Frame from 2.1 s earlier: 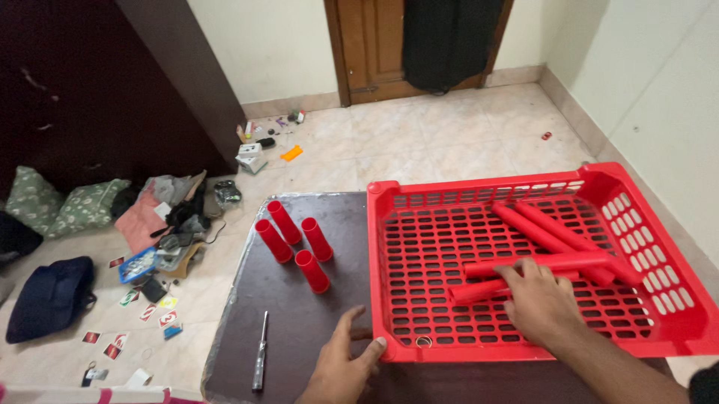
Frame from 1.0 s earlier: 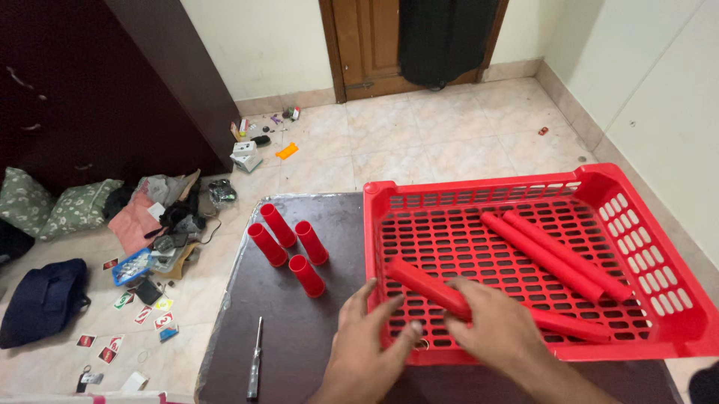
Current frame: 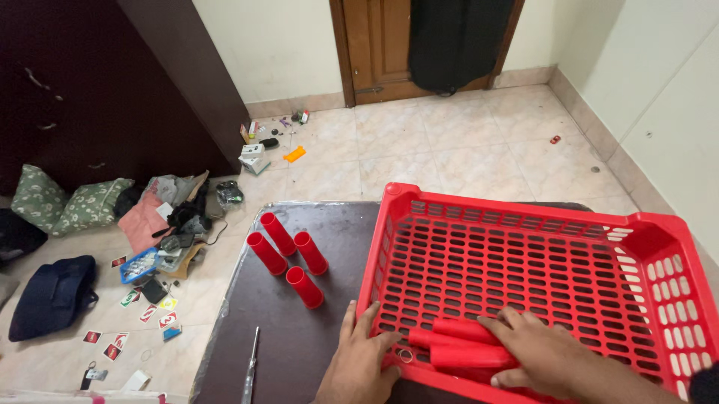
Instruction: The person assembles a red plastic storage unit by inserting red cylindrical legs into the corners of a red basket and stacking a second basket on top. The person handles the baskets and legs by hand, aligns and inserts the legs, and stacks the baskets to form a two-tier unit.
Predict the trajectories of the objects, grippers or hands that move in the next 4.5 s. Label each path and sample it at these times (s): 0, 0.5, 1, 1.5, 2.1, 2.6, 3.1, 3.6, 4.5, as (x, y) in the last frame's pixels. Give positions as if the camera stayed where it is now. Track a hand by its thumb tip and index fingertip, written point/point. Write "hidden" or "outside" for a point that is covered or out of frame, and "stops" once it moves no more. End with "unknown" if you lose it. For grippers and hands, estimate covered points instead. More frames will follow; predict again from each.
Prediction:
red plastic basket: (528, 303) (530, 303) (529, 295) (534, 300) (488, 302) stops
long red plastic tube: (506, 359) (497, 357) (512, 343) (507, 302) (323, 367) outside outside outside (271, 400)
long red plastic tube: (489, 348) (486, 347) (522, 347) (514, 318) (300, 398) outside outside outside (268, 387)
long red plastic tube: (506, 340) (503, 341) (500, 327) (501, 293) (320, 366) outside outside (251, 399) (282, 367)
long red plastic tube: (517, 339) (514, 335) (508, 327) (509, 294) (333, 357) outside outside (267, 383) (298, 353)
clear-handled screwdriver: (250, 366) (250, 366) (250, 366) (250, 366) (250, 366) (250, 366) (314, 379) (304, 362) (323, 353)
left hand: (394, 374)/(401, 330) (393, 375)/(399, 330) (401, 373)/(401, 330) (412, 350)/(396, 325) (323, 320)/(353, 313) outside/(208, 398) outside (256, 357)/(247, 375) (266, 359)/(230, 363)
right hand: (496, 385)/(485, 320) (496, 380)/(465, 306) (498, 363)/(484, 305) (479, 308)/(490, 263) (306, 388)/(320, 280) (268, 390)/(257, 359) outside (297, 374)/(299, 363) (311, 364)/(314, 350)

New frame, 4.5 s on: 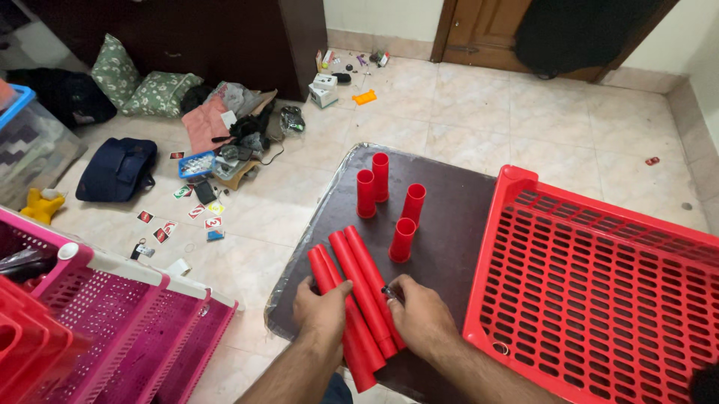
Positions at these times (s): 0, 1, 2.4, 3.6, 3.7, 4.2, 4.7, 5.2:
red plastic basket: (607, 292) (607, 292) (669, 367) (688, 330) (666, 321) (617, 309) (663, 310) (646, 315)
long red plastic tube: (340, 320) (329, 330) (318, 338) (421, 369) (421, 369) (421, 369) (421, 369) (344, 322)
clear-handled screwdriver: (391, 294) (393, 301) (409, 300) stops
left hand: (348, 283)/(311, 277) (329, 310)/(304, 296) (334, 288)/(303, 255) (515, 270)/(532, 283) (492, 280)/(523, 292) (443, 306)/(460, 325) (405, 339)/(397, 360) (360, 339)/(339, 352)
right hand: (391, 299)/(393, 288) (405, 299)/(398, 270) outside/(602, 396) outside/(687, 369) outside/(660, 364) outside/(589, 361) (533, 373)/(546, 332) (450, 366)/(449, 351)

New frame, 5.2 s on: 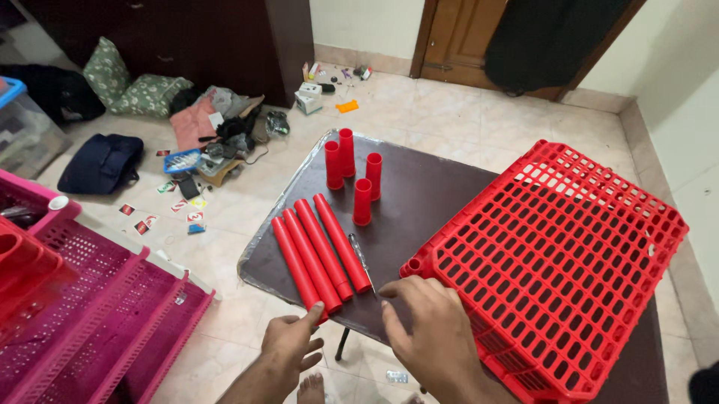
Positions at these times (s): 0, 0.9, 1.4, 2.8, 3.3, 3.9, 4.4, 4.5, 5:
red plastic basket: (553, 264) (553, 264) (553, 264) (567, 286) (577, 279) stops
long red plastic tube: (298, 269) (335, 246) (502, 299) (483, 252) (475, 240) (439, 216) (451, 229) (456, 231) (449, 243)
left hand: (320, 305)/(302, 321) (356, 322)/(350, 296) (425, 297)/(425, 280) (411, 297)/(409, 267) (426, 285)/(419, 276) (415, 212)/(409, 196) (444, 243)/(429, 200) (428, 245)/(400, 201) (386, 293)/(384, 261)
right hand: (385, 306)/(387, 295) (346, 297)/(356, 257) (471, 332)/(498, 295) (455, 227)/(471, 210) (475, 204)/(507, 185) (482, 226)/(489, 233) (451, 211)/(452, 195) (459, 206)/(464, 195) (447, 215)/(456, 196)

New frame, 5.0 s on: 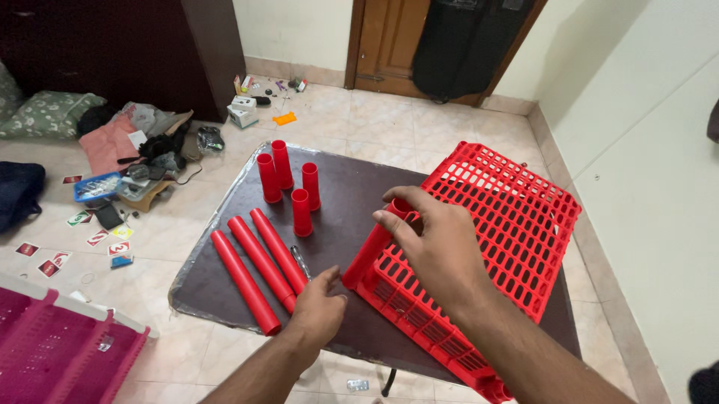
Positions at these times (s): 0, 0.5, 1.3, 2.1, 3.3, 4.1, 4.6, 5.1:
red plastic basket: (474, 258) (472, 254) (476, 253) (483, 246) (541, 274) (615, 190) (622, 204) (607, 201)
long red plastic tube: (373, 245) (374, 238) (378, 236) (376, 238) (553, 214) (569, 250) (531, 268) (520, 275)
left hand: (339, 302)/(333, 270) (348, 293)/(342, 262) (374, 267)/(367, 245) (392, 247)/(399, 256) (412, 190)/(441, 210) (513, 121)/(524, 142) (493, 153)/(498, 177) (461, 161)/(469, 182)
right hand: (380, 217)/(386, 198) (376, 209)/(384, 193) (376, 218)/(391, 205) (361, 230)/(390, 222) (608, 210)/(622, 216) (577, 303)/(596, 308) (545, 305)/(554, 350) (547, 279)/(541, 350)

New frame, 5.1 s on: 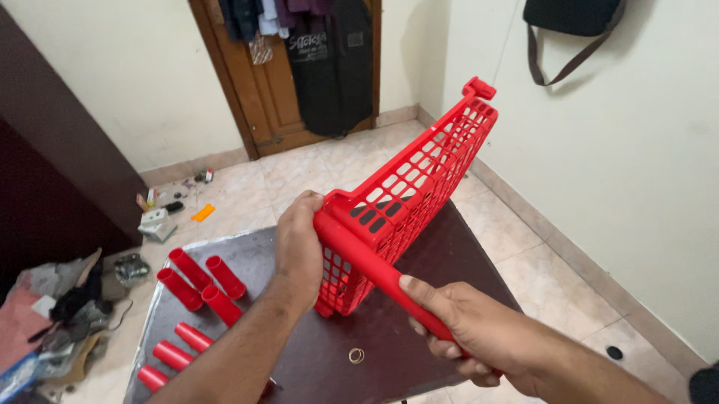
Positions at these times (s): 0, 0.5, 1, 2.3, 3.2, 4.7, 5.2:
red plastic basket: (402, 200) (373, 205) (382, 232) (375, 262) (364, 254) stops
long red plastic tube: (388, 278) (396, 199) (319, 236) (274, 312) (256, 304) stops
long red plastic tube: (169, 391) (169, 391) (169, 391) outside (197, 328) (348, 317) (356, 326)
long red plastic tube: (193, 368) (193, 368) (193, 368) (193, 368) (193, 368) (165, 400) (177, 371)
long red plastic tube: (213, 355) (213, 355) (213, 355) (213, 355) (213, 355) (186, 381) (201, 358)
left hand: (313, 201)/(328, 215) (281, 199)/(310, 196) (282, 290)/(308, 273) outside (232, 382)/(205, 358) outside (231, 391)/(193, 367)
right hand: (407, 273)/(429, 333) (492, 139)/(467, 141) (383, 315)/(379, 268) (371, 329)/(368, 295) (294, 335)/(297, 309) (376, 284)/(377, 291) (367, 305)/(366, 297)

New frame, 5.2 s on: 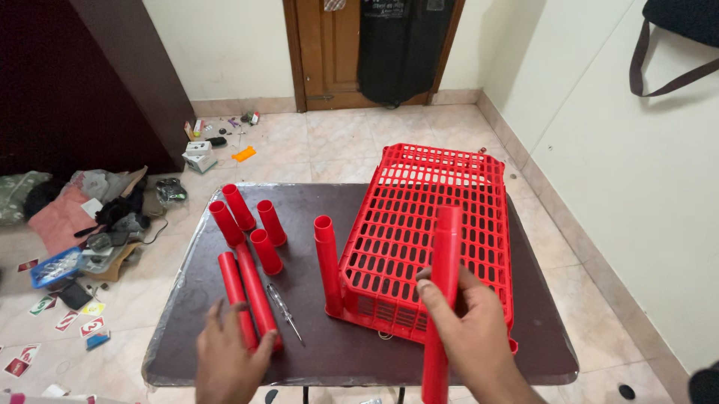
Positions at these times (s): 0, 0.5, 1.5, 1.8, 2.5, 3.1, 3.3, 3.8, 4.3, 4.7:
red plastic basket: (429, 238) (429, 238) (429, 238) (429, 238) (429, 238) (429, 238) (427, 229) (428, 216) (429, 180) (427, 177)
long red plastic tube: (328, 266) (328, 266) (328, 266) (328, 266) (328, 266) (328, 266) (318, 246) (321, 188) (319, 89) (325, 76)
long red plastic tube: (442, 305) (425, 305) (436, 302) (453, 301) (519, 297) (489, 321) (484, 320) (490, 302) (554, 192) (574, 170)
long red plastic tube: (238, 303) (252, 286) (260, 292) stops
long red plastic tube: (257, 296) (274, 275) (282, 278) stops
clear-handled screwdriver: (284, 312) (291, 297) (245, 306) (250, 299) stops
left hand: (272, 332)/(242, 303) (302, 326)/(282, 317) (239, 321)/(226, 332) (233, 320)/(216, 322) (420, 335)/(416, 338) (387, 335)/(389, 339) (394, 335)/(400, 336) (354, 286)/(377, 290) (358, 201)/(370, 193) (359, 191)/(375, 187)
right hand: (424, 285)/(421, 277) (403, 294)/(402, 293) (415, 285)/(415, 279) (437, 279)/(435, 272) (494, 280)/(508, 279) (449, 310)/(469, 306) (447, 310)/(465, 307) (451, 287)/(461, 289) (587, 153)/(557, 172) (631, 138)/(590, 151)

